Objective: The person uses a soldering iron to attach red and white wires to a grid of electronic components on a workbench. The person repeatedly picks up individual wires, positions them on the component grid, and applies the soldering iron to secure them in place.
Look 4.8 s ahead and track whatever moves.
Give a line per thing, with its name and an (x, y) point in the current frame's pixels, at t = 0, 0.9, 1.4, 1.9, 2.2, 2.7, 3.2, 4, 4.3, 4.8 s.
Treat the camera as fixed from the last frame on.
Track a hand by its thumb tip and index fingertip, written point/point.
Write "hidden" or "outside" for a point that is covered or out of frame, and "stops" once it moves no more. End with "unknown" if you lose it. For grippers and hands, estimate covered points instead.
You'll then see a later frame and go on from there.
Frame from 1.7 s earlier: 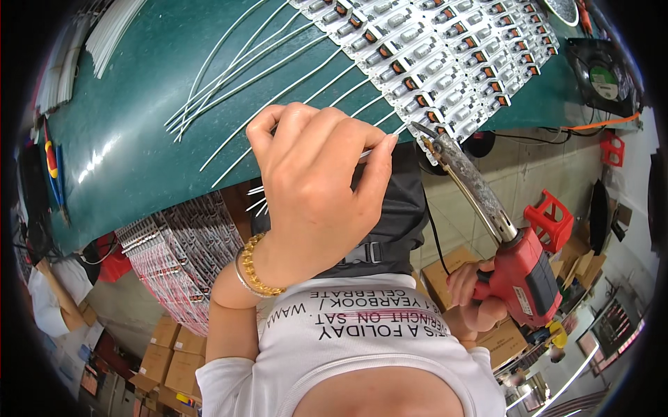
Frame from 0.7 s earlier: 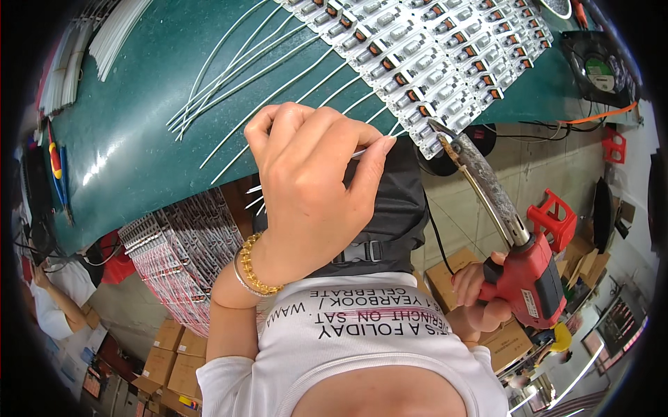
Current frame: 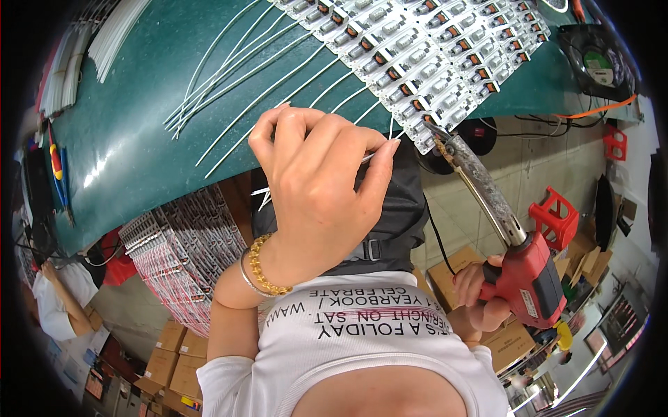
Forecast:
red soldering gun: (524, 256) (521, 159) (515, 160) (530, 232) (512, 252) (512, 254) (535, 222) (547, 161) (545, 152) (546, 122)
single white wire: (367, 157) (332, 178) stops
small bunch of white wires: hidden hidden (115, 28) (350, 168) (359, 185) (360, 185) (343, 168) hidden hidden hidden
left hand: (378, 143)/(374, 148) (164, 6)/outside (124, 14)/(122, 12) (342, 169)/(334, 174) (373, 171)/(365, 176) (374, 169)/(366, 175) (339, 156)/(334, 163) outside outside outside
right hand: (506, 320)/(492, 248) (491, 184)/(464, 146) (485, 207)/(456, 162) (518, 298)/(501, 230) (506, 319)/(492, 248) (496, 312)/(486, 252) (519, 290)/(499, 221) (540, 218)/(515, 171) (542, 211)/(513, 162) (538, 209)/(502, 132)

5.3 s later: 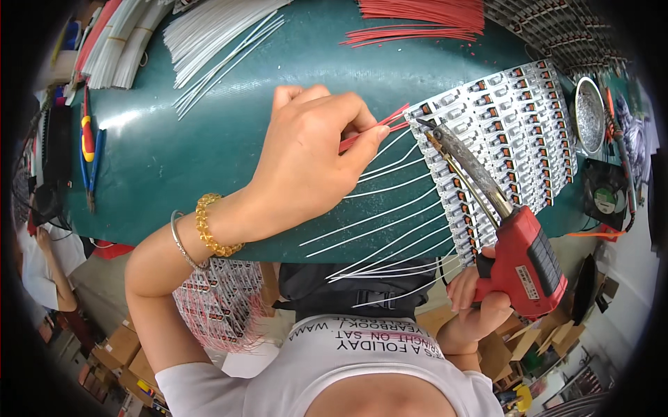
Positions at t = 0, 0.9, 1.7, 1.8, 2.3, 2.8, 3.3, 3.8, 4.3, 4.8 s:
red soldering gun: (517, 229) (527, 245) (520, 255) (520, 256) (523, 271) (510, 262) (520, 265) (515, 268) (507, 266) (521, 275)
bunch of red wires: (348, 143) (347, 137) (361, 156) (360, 155) (379, 168) (379, 168) (392, 146) (382, 185) stops
left hand: (379, 133)/(364, 135) (379, 132)/(365, 131) (381, 148)/(371, 146) (379, 148)/(370, 146) (398, 160)/(385, 164) (397, 160)/(385, 165) (395, 148)/(393, 141) (402, 172)/(388, 172) (399, 175)/(387, 175) (404, 177)/(390, 174)
right hand: (504, 305)/(486, 242) (501, 315)/(498, 248) (496, 317)/(495, 262) (494, 319)/(495, 262) (499, 332)/(492, 275) (487, 323)/(482, 269) (500, 330)/(490, 264) (498, 332)/(489, 271) (488, 330)/(482, 278) (500, 336)/(491, 273)

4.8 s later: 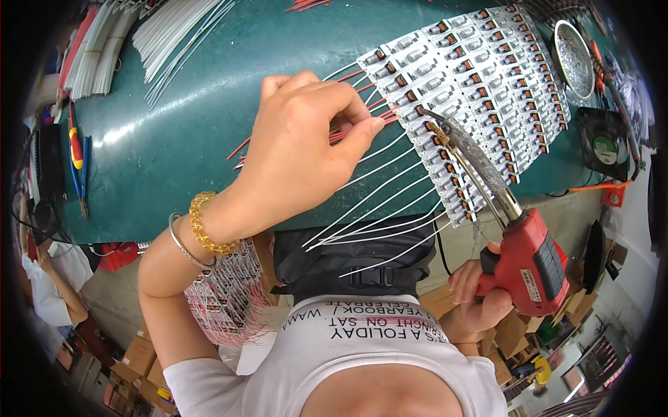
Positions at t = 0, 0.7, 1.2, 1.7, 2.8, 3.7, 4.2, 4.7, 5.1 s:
red soldering gun: (523, 229) (515, 238) (521, 243) (509, 243) (524, 254) (515, 257) (529, 243) (529, 244) (531, 250)
bunch of red wires: (336, 137) (343, 145) (347, 150) (357, 160) (354, 175) (372, 176) (348, 176) stops
bunch of red wires: hidden hidden hidden hidden hidden hidden outside outside (352, 12)
right hand: (507, 302)/(489, 232) (492, 307)/(484, 244) (501, 313)/(490, 244) (496, 311)/(483, 250) (503, 317)/(492, 253) (495, 316)/(486, 253) (511, 293)/(503, 242) (509, 289)/(503, 247) (509, 296)/(503, 250)

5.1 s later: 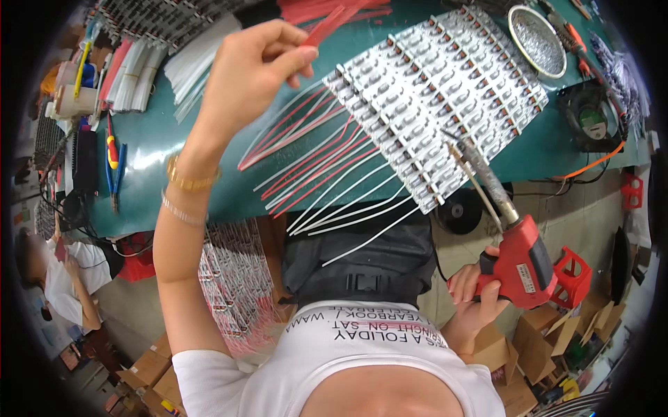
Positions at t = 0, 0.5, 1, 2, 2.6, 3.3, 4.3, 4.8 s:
red soldering gun: (518, 235) (498, 253) (486, 250) (494, 260) (553, 287) (499, 266) (510, 283) (507, 284)
bunch of red wires: (305, 46) (310, 200) (312, 200) (333, 202) (328, 198) (345, 213) (360, 221) (360, 222)
left hand: (310, 55)/(308, 58) (332, 189)/(324, 192) (334, 190)/(326, 192) (353, 193)/(349, 192) (346, 184)/(342, 185) (368, 200)/(361, 204) (379, 210)/(374, 211) (379, 209)/(374, 210)
right hand: (498, 285)/(489, 241) (484, 317)/(473, 255) (473, 317)/(463, 263) (491, 331)/(477, 269) (512, 330)/(534, 264) (489, 331)/(479, 278) (491, 339)/(489, 287) (485, 339)/(482, 288)

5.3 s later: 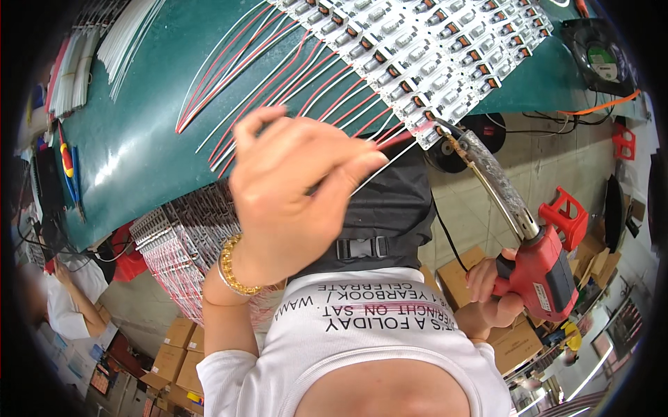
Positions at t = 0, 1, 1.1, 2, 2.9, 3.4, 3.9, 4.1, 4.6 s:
red soldering gun: (539, 246) (526, 248) (528, 249) (529, 257) (595, 81) (517, 29) (532, 39) (532, 40) (546, 49)
bunch of red wires: (339, 171) (352, 185) (353, 184) (362, 192) outside (295, 1) (294, 1) (292, 1) outside
left hand: (364, 154)/(360, 154) (376, 164)/(367, 172) (375, 163)/(368, 170) (381, 180)/(371, 180) outside outside outside outside outside
right hand: (516, 313)/(504, 236) (501, 315)/(500, 242) (505, 316)/(500, 241) (503, 320)/(496, 256) (597, 174)/(565, 92) (551, 80)/(512, 82) (558, 101)/(517, 77) (561, 103)/(516, 77) (576, 115)/(522, 81)

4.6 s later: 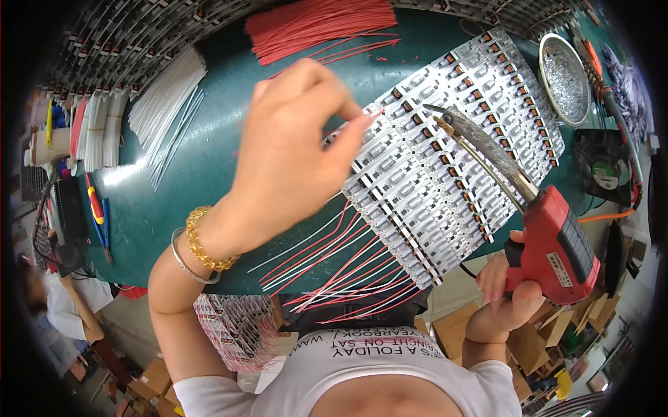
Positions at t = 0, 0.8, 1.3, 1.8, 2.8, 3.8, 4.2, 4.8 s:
red soldering gun: (543, 208) (516, 207) (519, 205) (507, 207) (540, 222) (545, 229) (518, 229) (523, 238)
bunch of red wires: (334, 136) (334, 150) (331, 149) (330, 149) (333, 143) hidden hidden hidden
bunch of red wires: (336, 49) (336, 49) (336, 49) (336, 49) (336, 49) (332, 158) (343, 162) (349, 160)
left hand: (352, 119)/(344, 117) (374, 134)/(367, 133) (371, 133)/(365, 131) (371, 133)/(364, 131) (348, 76)/(350, 63) (364, 150)/(351, 146) (369, 153)/(354, 156) (373, 153)/(359, 156)
right hand: (536, 289)/(516, 224) (507, 282)/(503, 240) (512, 283)/(500, 229) (482, 286)/(494, 240) (526, 296)/(508, 232) (532, 296)/(512, 241) (513, 303)/(488, 245) (502, 307)/(495, 248)

